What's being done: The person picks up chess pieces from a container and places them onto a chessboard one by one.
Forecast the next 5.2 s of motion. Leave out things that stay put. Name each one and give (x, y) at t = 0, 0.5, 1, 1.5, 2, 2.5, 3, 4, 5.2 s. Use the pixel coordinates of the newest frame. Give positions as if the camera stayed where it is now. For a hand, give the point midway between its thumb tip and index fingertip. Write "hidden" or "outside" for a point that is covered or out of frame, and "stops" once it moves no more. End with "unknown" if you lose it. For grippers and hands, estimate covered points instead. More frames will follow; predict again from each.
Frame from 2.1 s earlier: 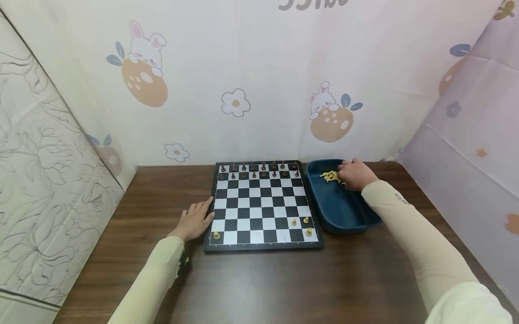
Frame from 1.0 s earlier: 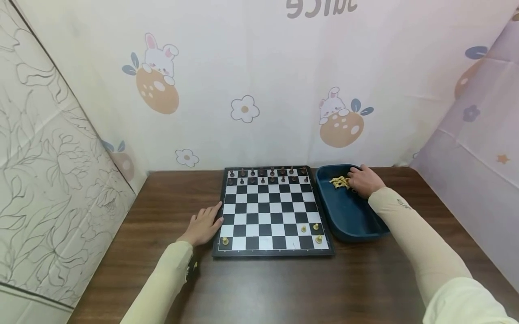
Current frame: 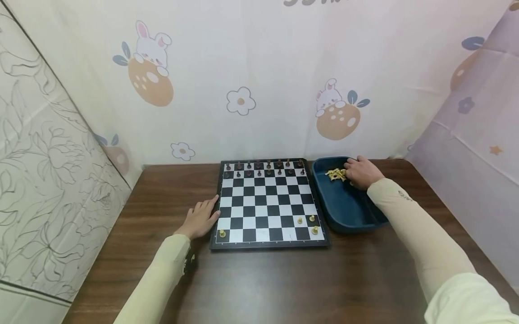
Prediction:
gold chess knight: hidden hidden hidden (335, 185) (313, 199) (302, 214) (303, 220) (303, 231) (303, 231)
right hand: (361, 181) (353, 181) (356, 180) (344, 182) (323, 196) (312, 213) (310, 225) (315, 221) (345, 179)

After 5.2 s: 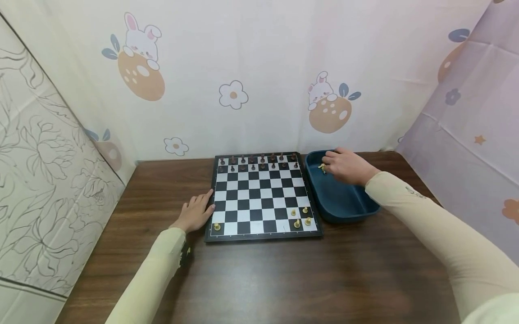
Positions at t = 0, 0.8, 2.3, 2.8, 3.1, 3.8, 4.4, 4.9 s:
gold chess knight: hidden hidden hidden hidden hidden (318, 172) (292, 182) (260, 206)
right hand: (337, 172) (337, 165) (332, 171) (334, 172) (334, 174) (326, 175) (300, 185) (267, 209)

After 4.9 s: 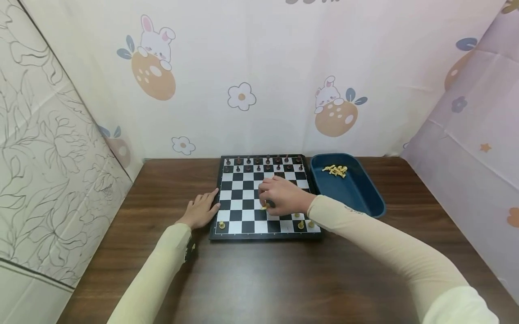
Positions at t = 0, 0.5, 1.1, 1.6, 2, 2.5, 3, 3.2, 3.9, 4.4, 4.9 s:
gold chess knight: (265, 206) (245, 222) (234, 227) stops
right hand: (273, 209) (252, 225) (239, 230) (242, 226) (255, 216) (285, 192) (313, 172) (323, 169) (344, 169) (350, 173) (349, 175)

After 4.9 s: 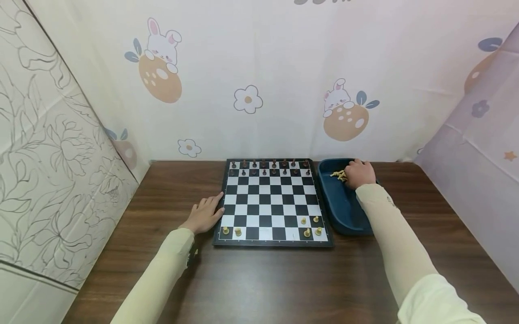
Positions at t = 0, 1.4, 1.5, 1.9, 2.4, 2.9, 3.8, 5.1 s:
gold chess king: hidden (339, 172) (339, 172) (331, 174) (310, 181) (290, 201) (282, 223) (281, 230)
right hand: (358, 180) (348, 175) (347, 174) (336, 176) (317, 185) (298, 204) (288, 227) (303, 214)

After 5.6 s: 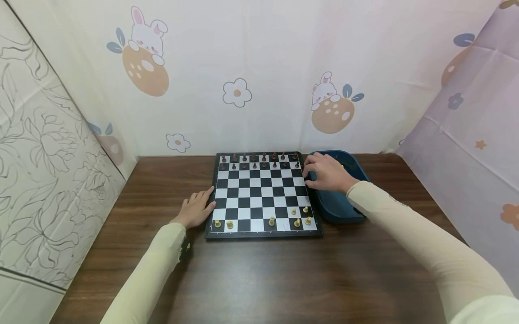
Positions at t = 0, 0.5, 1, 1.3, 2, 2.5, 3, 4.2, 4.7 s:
gold chess queen: hidden hidden hidden hidden hidden hidden hidden (302, 175) (283, 187)
right hand: (314, 181) (329, 168) (342, 166) (346, 170) (346, 171) (346, 172) (344, 168) (314, 171) (292, 184)

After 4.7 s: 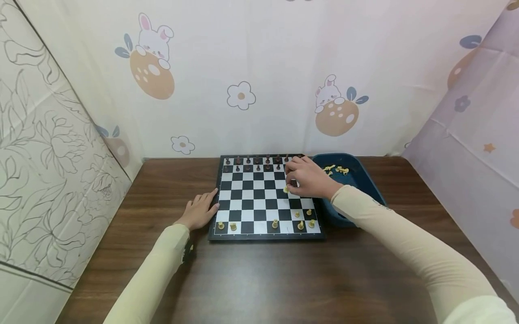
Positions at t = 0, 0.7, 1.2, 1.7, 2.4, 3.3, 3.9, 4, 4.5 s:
gold chess queen: (286, 189) (262, 221) (262, 225) stops
right hand: (296, 187) (267, 221) (266, 225) (272, 220) (306, 191) (340, 168) (344, 170) stops

